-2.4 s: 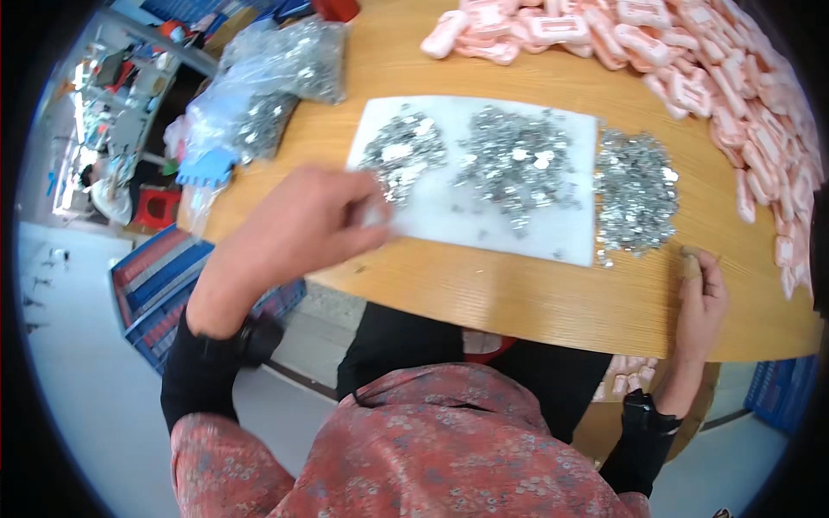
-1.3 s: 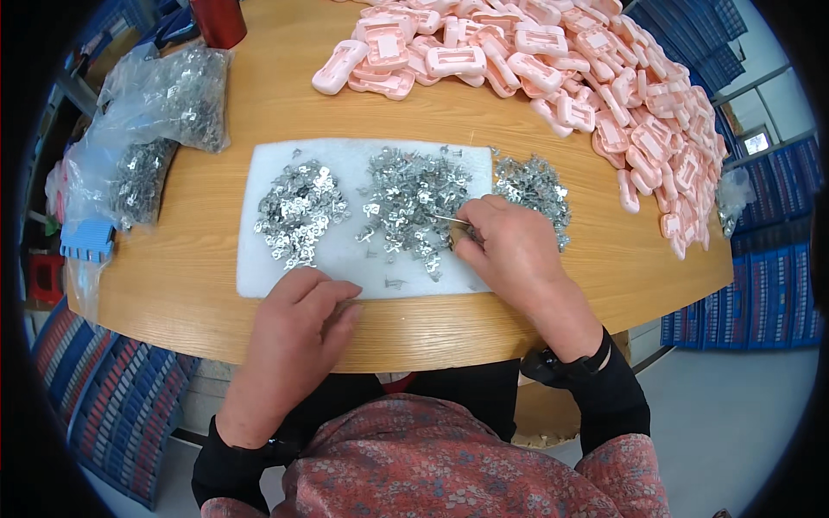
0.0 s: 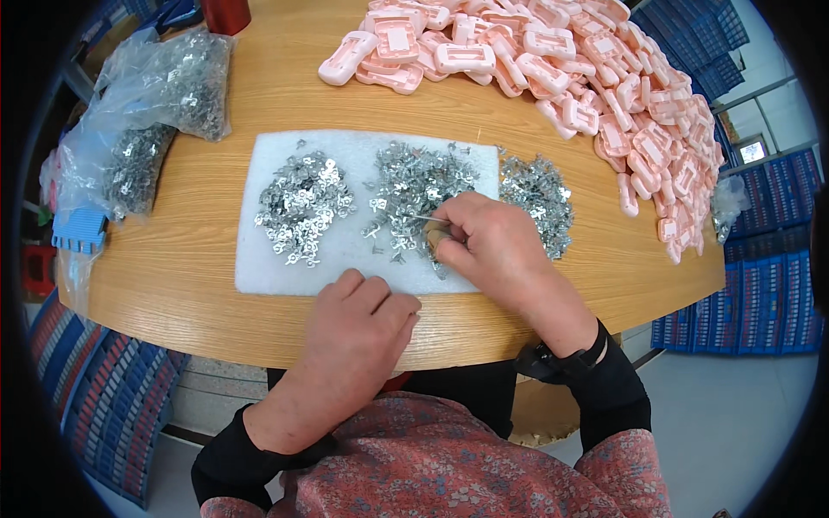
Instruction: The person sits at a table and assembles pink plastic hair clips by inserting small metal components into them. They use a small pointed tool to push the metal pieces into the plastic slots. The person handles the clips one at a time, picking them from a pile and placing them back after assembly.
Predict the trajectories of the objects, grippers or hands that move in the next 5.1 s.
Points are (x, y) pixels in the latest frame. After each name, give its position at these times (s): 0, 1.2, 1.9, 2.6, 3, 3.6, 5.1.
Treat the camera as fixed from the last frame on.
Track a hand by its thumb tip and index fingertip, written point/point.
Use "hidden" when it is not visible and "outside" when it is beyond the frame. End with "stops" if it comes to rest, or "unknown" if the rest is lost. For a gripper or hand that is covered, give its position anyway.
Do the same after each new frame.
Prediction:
small pointed metal tool: (438, 221) (466, 231) (477, 219) (493, 201) (492, 220) (485, 215) (466, 207)
left hand: (404, 322)/(410, 309) (403, 319)/(402, 307) (421, 330)/(418, 323) (428, 318)/(424, 313) (452, 341)/(456, 330) (462, 340)/(463, 332) (403, 295)/(411, 242)
right hand: (442, 240)/(444, 225) (469, 250)/(468, 228) (474, 236)/(478, 224) (484, 232)/(484, 227) (489, 228)/(487, 216) (472, 228)/(470, 217) (471, 233)/(453, 211)

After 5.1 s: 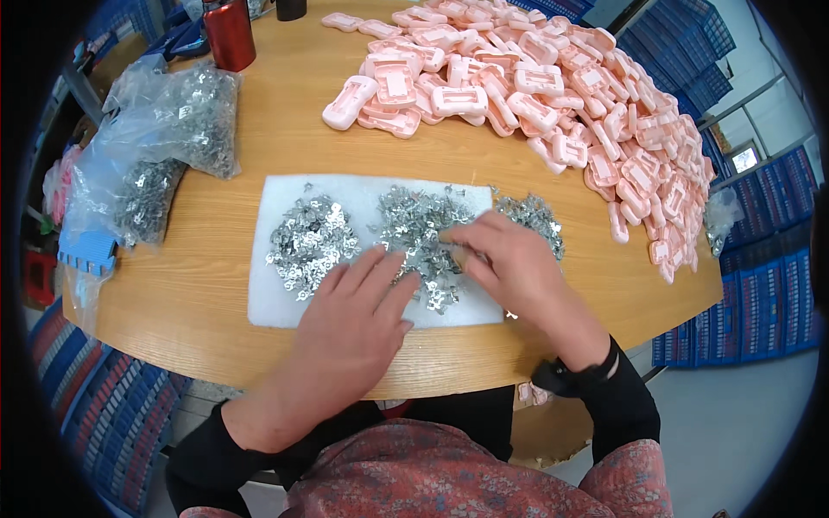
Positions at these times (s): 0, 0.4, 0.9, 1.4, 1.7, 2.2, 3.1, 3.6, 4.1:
small pointed metal tool: (461, 246) (458, 263) (452, 236) (448, 228) (435, 243) (424, 235) (512, 243) (573, 222) (406, 236)
left hand: (405, 328)/(411, 280) (387, 322)/(397, 279) (377, 323)/(386, 279) (356, 384)/(362, 361) (358, 378)/(359, 365) (358, 380)/(357, 368) (366, 257)/(368, 244) (369, 256)/(364, 246) (362, 247)/(356, 245)
right hand: (466, 270)/(450, 250) (472, 267)/(456, 256) (452, 249)/(446, 232) (454, 248)/(449, 232) (435, 258)/(430, 243) (417, 256)/(422, 244) (500, 260)/(503, 256) (564, 243)/(566, 231) (423, 249)/(420, 236)

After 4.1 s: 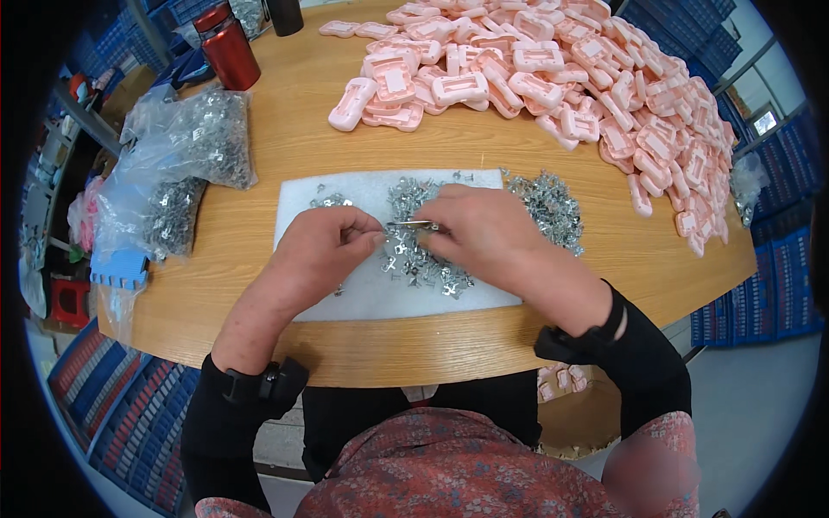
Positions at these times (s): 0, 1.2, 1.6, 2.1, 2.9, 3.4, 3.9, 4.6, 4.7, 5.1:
small pointed metal tool: (417, 225) (565, 229) (527, 217) (500, 218) (478, 223) (492, 223) (494, 200) (516, 198) (571, 193) (600, 219)
left hand: (375, 240)/(371, 238) (466, 217)/(444, 234) (478, 224)/(456, 242) (477, 232)/(461, 244) (465, 228)/(455, 242) (458, 237)/(455, 230) (444, 237)/(444, 224) (390, 205)/(394, 192) (377, 199)/(379, 189) (419, 192)/(413, 186)
right hand: (435, 237)/(431, 225) (552, 237)/(555, 238) (522, 236)/(520, 221) (493, 239)/(495, 227) (487, 237)/(489, 222) (475, 241)/(478, 228) (471, 231)/(471, 231) (509, 222)/(510, 219) (551, 219)/(552, 217) (582, 229)/(586, 229)

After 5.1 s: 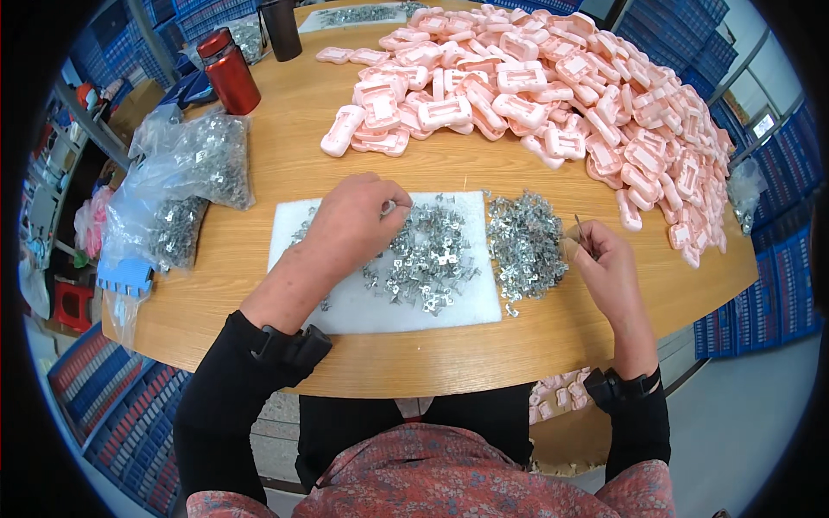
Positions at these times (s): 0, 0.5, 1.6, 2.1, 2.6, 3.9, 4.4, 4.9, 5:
small pointed metal tool: (582, 234) (583, 252) (458, 211) (458, 208) (456, 206) (589, 274) (568, 300) (576, 299) (581, 304)
small metal spring plate: hidden (423, 217) (435, 230) (430, 230) (432, 232) (549, 296) (543, 294) (516, 282) hidden
left hand: (401, 213)/(397, 208) (420, 223)/(411, 224) (423, 236)/(424, 232) (418, 231)/(408, 242) (423, 231)/(412, 238) (542, 299)/(528, 310) (547, 295)/(539, 293) (504, 286)/(505, 275) (469, 278)/(469, 266)
right hand: (563, 245)/(567, 246) (560, 265)/(561, 264) (447, 240)/(448, 248) (448, 231)/(446, 235) (445, 234)/(445, 239) (552, 302)/(551, 287) (546, 302)/(549, 290) (567, 301)/(568, 290) (573, 304)/(575, 295)

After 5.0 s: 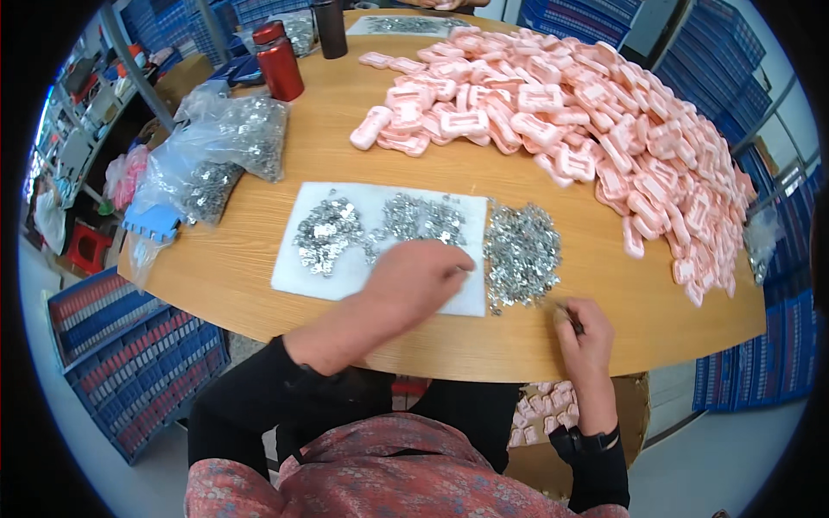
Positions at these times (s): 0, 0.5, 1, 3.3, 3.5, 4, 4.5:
small pointed metal tool: (570, 317) (587, 330) (588, 331) (594, 265) (575, 212) (525, 260) (447, 325)
pink plastic shell: (534, 129) (534, 129) (534, 129) (534, 129) (534, 129) (514, 116) (373, 332)
left hand: (461, 269)/(464, 260) (389, 208)/(390, 203) (396, 212)/(395, 207) (371, 291)/(390, 275) (368, 314)/(379, 303) (346, 332)/(351, 324) (368, 336)/(396, 281)
right hand: (562, 316)/(566, 308) (576, 327)/(578, 318) (577, 327)/(577, 321) (596, 271)/(589, 268) (570, 216)/(571, 203) (526, 134)/(531, 124) (412, 361)/(402, 343)

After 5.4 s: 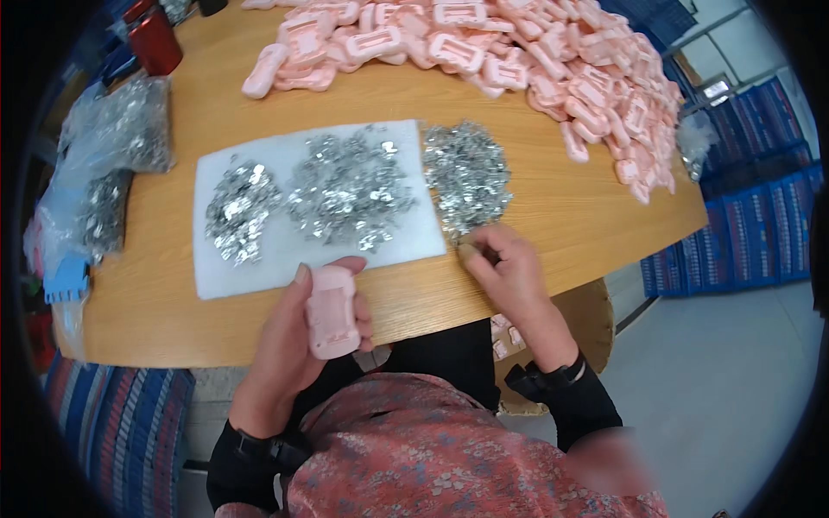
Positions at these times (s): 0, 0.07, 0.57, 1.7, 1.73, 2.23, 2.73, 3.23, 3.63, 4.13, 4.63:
small pointed metal tool: (481, 249) (485, 250) (475, 243) (481, 278) (476, 280) (504, 254) (484, 276) (469, 280) (451, 286) (454, 307) (452, 261)
pink plastic shell: (333, 312) (333, 312) (336, 310) (409, 275) (410, 276) (392, 282) (383, 302) (376, 307) (367, 275) (397, 310) (399, 293)
small metal spring plate: hidden hidden (456, 238) (444, 277) (445, 278) (475, 265) (457, 276) (436, 279) (421, 311) (431, 330) (426, 267)
left hand: (300, 262)/(362, 265) (302, 257)/(366, 264) (308, 256)/(366, 264) (437, 280)/(437, 244) (439, 281)/(441, 246) (379, 234)/(427, 238) (367, 248)/(416, 252) (356, 262)/(414, 265) (329, 236)/(387, 207) (374, 255)/(402, 251) (390, 279)/(411, 247)
right hand: (470, 255)/(474, 240) (471, 256)/(475, 242) (464, 250)/(465, 233) (464, 285)/(459, 266) (469, 287)/(463, 269) (481, 273)/(484, 274) (456, 278)/(469, 283) (443, 287)/(450, 282) (428, 312)/(426, 304) (451, 327)/(439, 310) (440, 286)/(441, 266)

